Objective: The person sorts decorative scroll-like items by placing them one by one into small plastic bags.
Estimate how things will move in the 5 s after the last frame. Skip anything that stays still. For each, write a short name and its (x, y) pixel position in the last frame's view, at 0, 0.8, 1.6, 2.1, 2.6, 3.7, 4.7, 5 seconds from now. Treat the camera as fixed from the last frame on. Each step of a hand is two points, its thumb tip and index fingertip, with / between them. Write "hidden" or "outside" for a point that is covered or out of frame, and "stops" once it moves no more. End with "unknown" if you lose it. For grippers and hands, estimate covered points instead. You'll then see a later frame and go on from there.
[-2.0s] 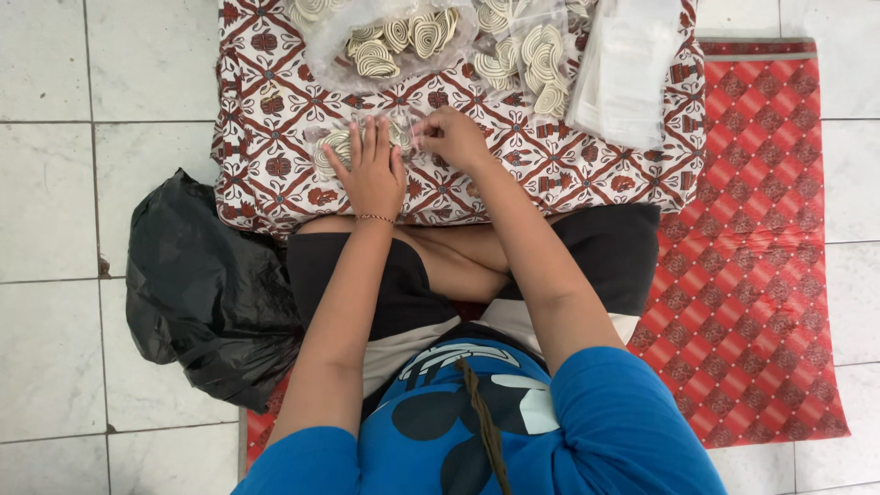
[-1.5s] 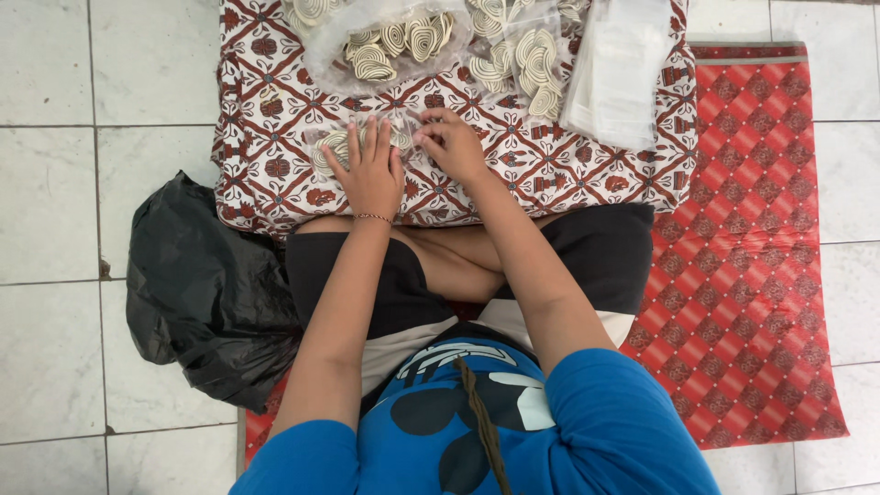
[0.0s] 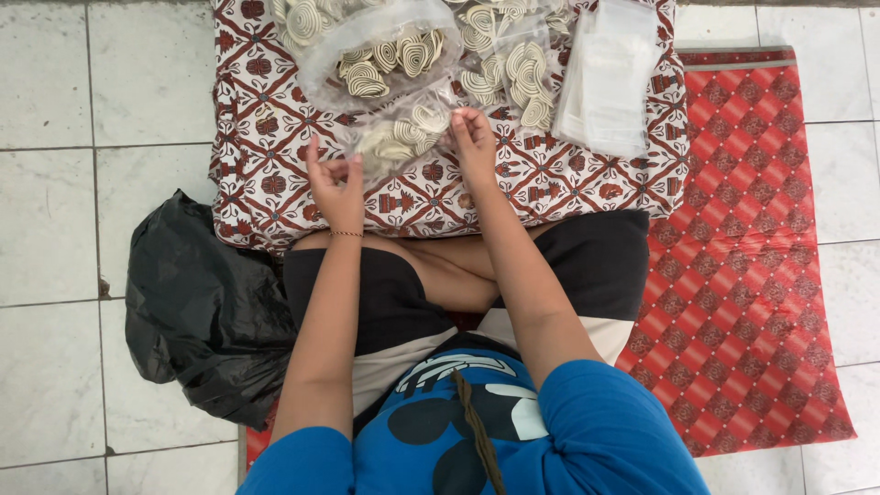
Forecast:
small clear bag of spiral pieces: (399, 135) (418, 161) (412, 162) (404, 148) (417, 162) (388, 169) (375, 161) (360, 159)
left hand: (359, 157)/(311, 137) (406, 175)/(386, 153) (432, 171)/(416, 132) (416, 171)/(400, 134) (430, 193)/(423, 161) (410, 178)/(396, 159) (403, 198)/(371, 155) (354, 188)/(363, 163)
right hand: (459, 118)/(457, 112) (413, 150)/(416, 141) (414, 140)/(415, 107) (401, 189)/(404, 154) (420, 193)/(422, 158) (398, 176)/(407, 163) (398, 175)/(403, 179) (396, 175)/(402, 179)

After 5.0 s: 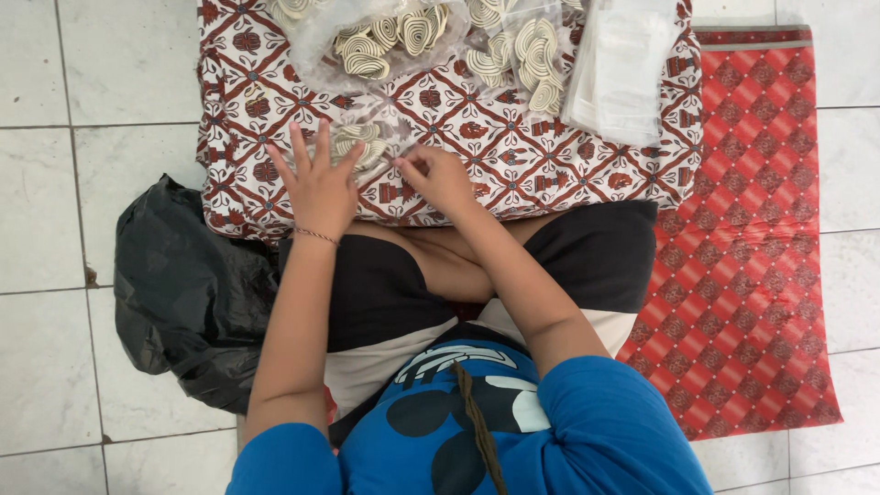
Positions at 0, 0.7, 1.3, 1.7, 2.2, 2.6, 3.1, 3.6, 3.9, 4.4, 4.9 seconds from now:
cream spiral piece: hidden hidden hidden hidden hidden hidden hidden (415, 98) (416, 97) (417, 107) (418, 116)
left hand: (353, 176)/(362, 150) (337, 148)/(328, 115) (338, 146)/(327, 115) (337, 144)/(328, 116) (336, 146)/(326, 115) (335, 146)/(326, 117) (335, 145)/(326, 117) (335, 145)/(326, 117) (334, 145)/(325, 116) (377, 164)/(323, 113) (375, 162)/(322, 113)
right hand: (398, 163)/(404, 167) (388, 85)/(374, 53) (382, 48)/(381, 40) (341, 42)/(355, 55) (338, 49)/(349, 52) (342, 49)/(343, 43) (430, 95)/(429, 109) (421, 81)/(418, 51) (414, 97)/(411, 80) (423, 104)/(424, 104) (419, 111)/(417, 111)

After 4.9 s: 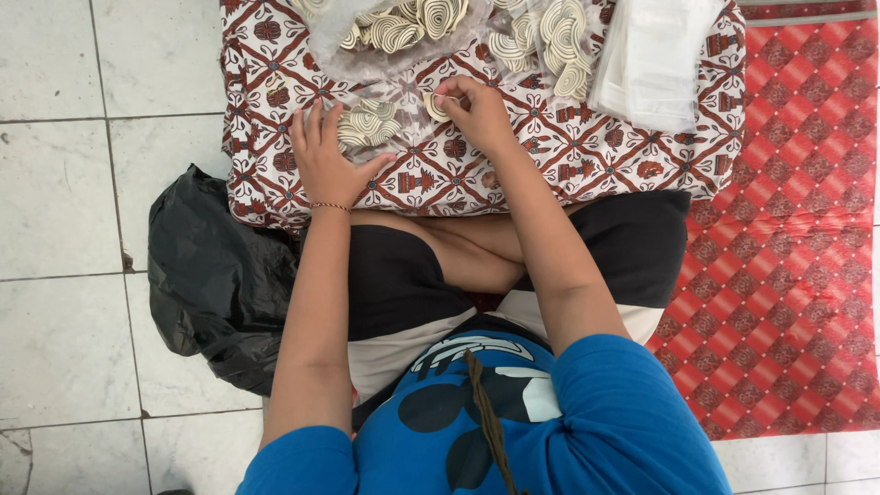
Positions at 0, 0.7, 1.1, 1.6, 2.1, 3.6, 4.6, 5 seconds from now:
cream spiral piece: (437, 104) (433, 98) (429, 106) (418, 109) (410, 105) (398, 109) stops
right hand: (437, 99)/(436, 99) (434, 89)/(431, 89) (426, 99)/(425, 96) (414, 106)/(420, 107) (420, 109)/(425, 108) (417, 114)/(411, 111) (413, 112)/(423, 115) (410, 107)/(406, 106)

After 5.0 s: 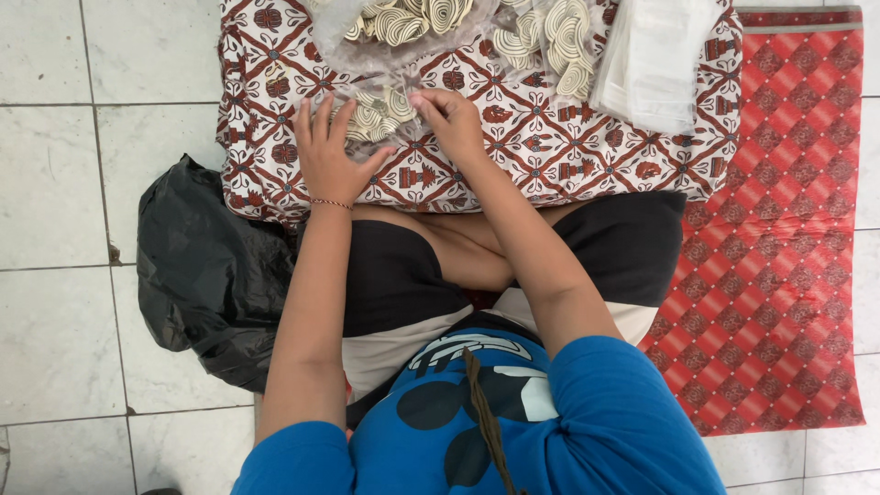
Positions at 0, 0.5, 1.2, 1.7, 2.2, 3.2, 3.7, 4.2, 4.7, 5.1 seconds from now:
small clear bag of spiral pieces: (375, 114) (370, 113) (376, 122) (376, 122) (380, 122) (429, 145) (434, 162) (438, 187) (438, 186) (438, 179)
left hand: (395, 146)/(355, 102) (396, 146)/(331, 91) (377, 148)/(337, 115) (379, 146)/(337, 119) (384, 150)/(337, 118) (427, 132)/(433, 125) (430, 157)/(433, 155) (446, 182)/(440, 175) (425, 180)/(421, 177) (413, 168)/(416, 161)
right hand: (413, 101)/(409, 100) (407, 122)/(404, 101) (416, 118)/(419, 109) (412, 118)/(410, 93) (414, 116)/(404, 93) (441, 144)/(440, 89) (452, 158)/(449, 149) (451, 177)/(452, 176) (461, 175)/(465, 170) (464, 163)/(467, 158)

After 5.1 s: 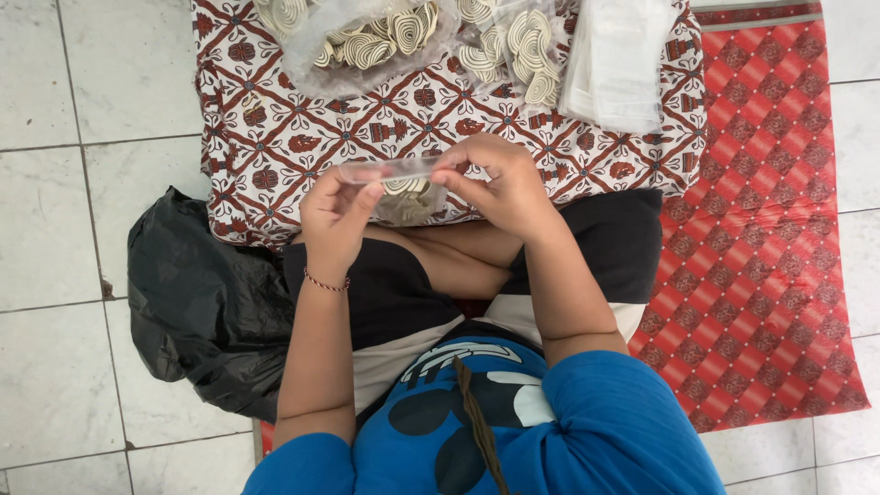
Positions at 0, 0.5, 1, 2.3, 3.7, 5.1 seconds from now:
small clear bag of spiral pieces: (404, 193) (407, 184) (422, 128) hidden hidden hidden
small empty clear plastic bag: hidden hidden (625, 57) (625, 57) (438, 146) (398, 136)
left hand: (380, 185)/(383, 177) (375, 174)/(387, 174) (361, 123)/(365, 103) (430, 158)/(412, 122) (387, 142)/(383, 131) (394, 147)/(379, 121)
right hand: (428, 176)/(430, 171) (439, 163)/(442, 156) (437, 178)/(441, 156) (521, 59)/(539, 26) (431, 124)/(430, 105) (449, 120)/(444, 115)

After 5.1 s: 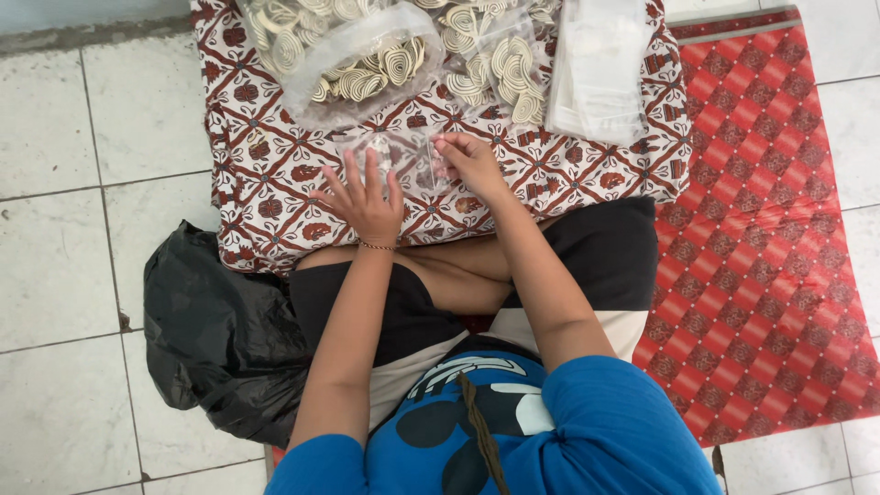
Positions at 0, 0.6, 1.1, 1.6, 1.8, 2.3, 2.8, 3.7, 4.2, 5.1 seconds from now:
small empty clear plastic bag: (390, 161) (394, 158) (372, 165) (372, 165) (372, 166) (372, 166) (369, 169) (366, 165) (367, 162) (366, 179)
left hand: (388, 171)/(372, 148) (403, 172)/(385, 138) (421, 174)/(391, 135) (423, 176)/(395, 135) (427, 182)/(400, 138) (436, 187)/(413, 146) (434, 187)/(408, 156) (412, 181)/(403, 186) (422, 181)/(411, 196) (413, 197)/(411, 211)
right hand: (440, 143)/(435, 139) (439, 133)/(430, 135) (413, 156)/(406, 160) (415, 159)/(409, 164) (416, 168)/(411, 159) (422, 171)/(425, 155) (415, 177)/(417, 171) (413, 180)/(419, 177) (411, 184)/(414, 181) (412, 198)/(413, 194)

